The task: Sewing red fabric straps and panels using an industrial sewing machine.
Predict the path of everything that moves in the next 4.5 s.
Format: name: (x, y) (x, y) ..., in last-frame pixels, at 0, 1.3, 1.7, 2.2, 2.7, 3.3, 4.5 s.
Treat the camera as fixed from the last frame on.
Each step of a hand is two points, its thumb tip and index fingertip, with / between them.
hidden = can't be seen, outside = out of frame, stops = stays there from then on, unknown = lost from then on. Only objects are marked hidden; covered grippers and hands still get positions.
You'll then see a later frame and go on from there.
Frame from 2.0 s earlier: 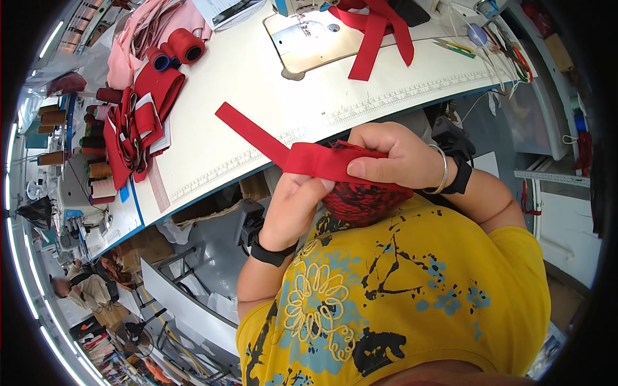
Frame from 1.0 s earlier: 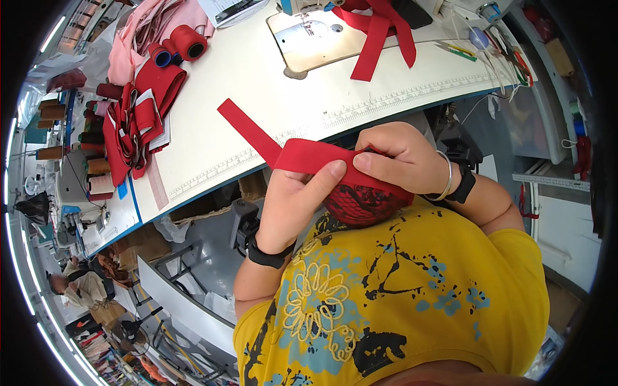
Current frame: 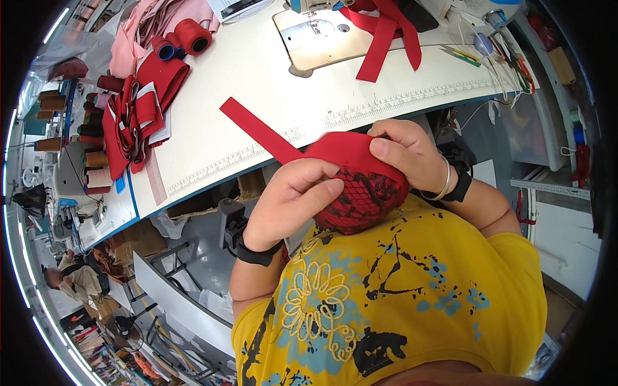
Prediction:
red and black lace cup with sewn-on red strap: (360, 186) (354, 179) (344, 163) (364, 167) (346, 166) (363, 183) (343, 152)
left hand: (334, 185)/(347, 179) (347, 180)/(340, 165) (331, 180)/(286, 113) (346, 211)/(351, 208) (335, 214)/(343, 215) (340, 188)/(339, 180) (322, 235)/(332, 159)
right hand: (368, 147)/(374, 161) (369, 138)/(357, 144) (369, 165)/(366, 150) (386, 199)/(380, 205) (381, 194)/(373, 203) (368, 135)/(360, 147) (397, 95)/(375, 92)

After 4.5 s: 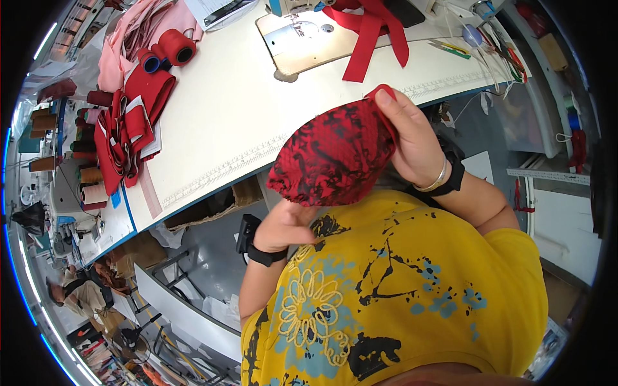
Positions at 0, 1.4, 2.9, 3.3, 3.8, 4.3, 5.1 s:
red and black lace cup with sewn-on red strap: (333, 156) (317, 201) (326, 153) (312, 158) (264, 189) (202, 189) (150, 82)
left hand: (316, 242)/(323, 163) (295, 227)/(300, 185) (269, 173)/(285, 146) (258, 169)/(263, 148) (219, 174)/(234, 158) (184, 184)/(191, 164) (139, 94)/(151, 75)
right hand: (386, 95)/(363, 93) (356, 151)/(340, 165) (386, 100)/(359, 101) (376, 116)/(346, 116) (458, 51)/(425, 37) (376, 85)/(352, 83) (350, 89)/(334, 89)

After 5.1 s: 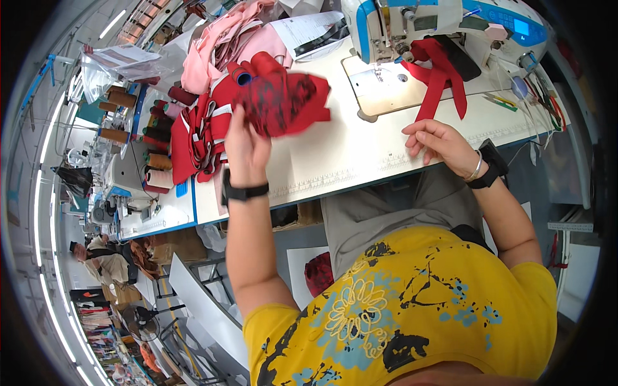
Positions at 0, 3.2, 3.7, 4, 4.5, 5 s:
red and black lace cup with sewn-on red strap: (281, 102) (254, 67) stops
red and black lace cup panel: (320, 273) (320, 273) (320, 273) (316, 276) (318, 277) (302, 267)
left hand: (236, 104)/(248, 90) (218, 362)/(129, 369) (332, 286)/(307, 279) (330, 284)/(303, 278) (315, 284)/(310, 279) (287, 267)/(290, 258)
right hand: (418, 136)/(405, 134) (473, 133)/(463, 135) (445, 129)/(438, 133) (446, 125)/(439, 129) (448, 124)/(441, 128) (444, 127)/(437, 130)

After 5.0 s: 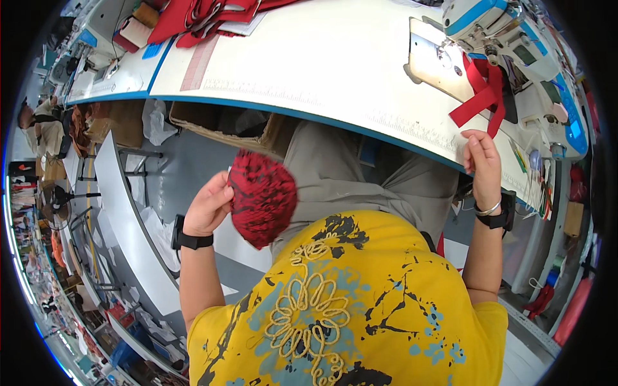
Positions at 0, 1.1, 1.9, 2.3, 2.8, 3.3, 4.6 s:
red and black lace cup panel: (262, 198) (406, 74) (390, 83) (390, 83) (390, 83) (396, 83) (396, 76)
red fabric strap: hidden (487, 99) (496, 122) (491, 154) (461, 163) (446, 143) (421, 121)
left hand: (230, 188)/(238, 179) (406, 114)/(413, 103) (459, 164)/(485, 145) (466, 170)/(468, 181) (434, 196)/(434, 199) (409, 91)/(417, 85) outside
right hand: (472, 137)/(462, 135) (476, 140)/(477, 137) (478, 184)/(477, 175) (495, 177)/(481, 171) (465, 149)/(462, 148) (450, 140)/(449, 131) (431, 115)/(427, 104)

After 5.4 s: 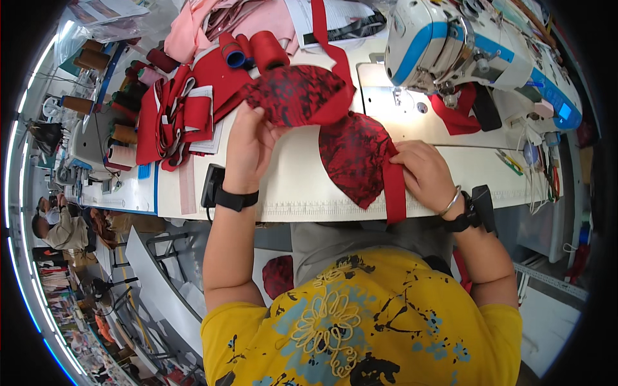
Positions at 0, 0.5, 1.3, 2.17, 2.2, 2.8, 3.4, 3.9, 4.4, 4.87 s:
red and black lace cup with sewn-on red strap: (297, 95) (305, 101) (310, 110) (286, 14) (302, 28) (307, 44) stops
red and black lace cup panel: (355, 157) (355, 157) (355, 157) (355, 157) (355, 157) (355, 157) (370, 134) (366, 123) stops
red fabric strap: (394, 187) (397, 187) hidden (388, 189) (388, 189) (387, 188) (430, 170) (399, 175) stops
left hand: (257, 104)/(267, 86) (293, 136)/(284, 116) (299, 139)/(302, 137) (278, 22)/outside (287, 36)/(303, 13) (308, 376)/outside (381, 149)/(388, 139) (383, 143)/(388, 131) (379, 144)/(399, 126) (381, 145)/(399, 124)

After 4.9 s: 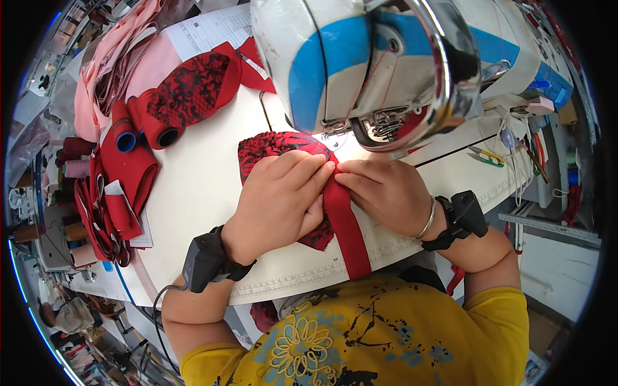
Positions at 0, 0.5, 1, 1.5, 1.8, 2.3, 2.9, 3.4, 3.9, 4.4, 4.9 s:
red and black lace cup panel: (287, 179) (286, 179) (279, 168) (274, 155) (275, 154) (276, 155) (274, 154) (274, 154) (274, 154) (273, 153) (276, 158)
red fabric strap: (346, 230) (346, 229) (334, 228) (326, 223) (326, 222) stops
left hand: (314, 199)/(330, 166) (322, 199)/(329, 164) (309, 182)/(320, 155) (304, 168)/(317, 142) (305, 167)/(316, 142) (306, 164)/(316, 141) (303, 167)/(314, 144) (306, 165)/(318, 142) (304, 163)/(315, 141) (303, 161)/(314, 139) (298, 163)/(310, 144)
right hand: (353, 191)/(341, 178) (350, 189)/(339, 177) (344, 179)/(331, 165) (348, 167)/(345, 161) (348, 170)/(342, 157) (349, 168)/(331, 155) (337, 170)/(339, 157) (341, 169)/(341, 157) (340, 168)/(341, 158) (338, 166)/(329, 150) (335, 188)/(343, 172)

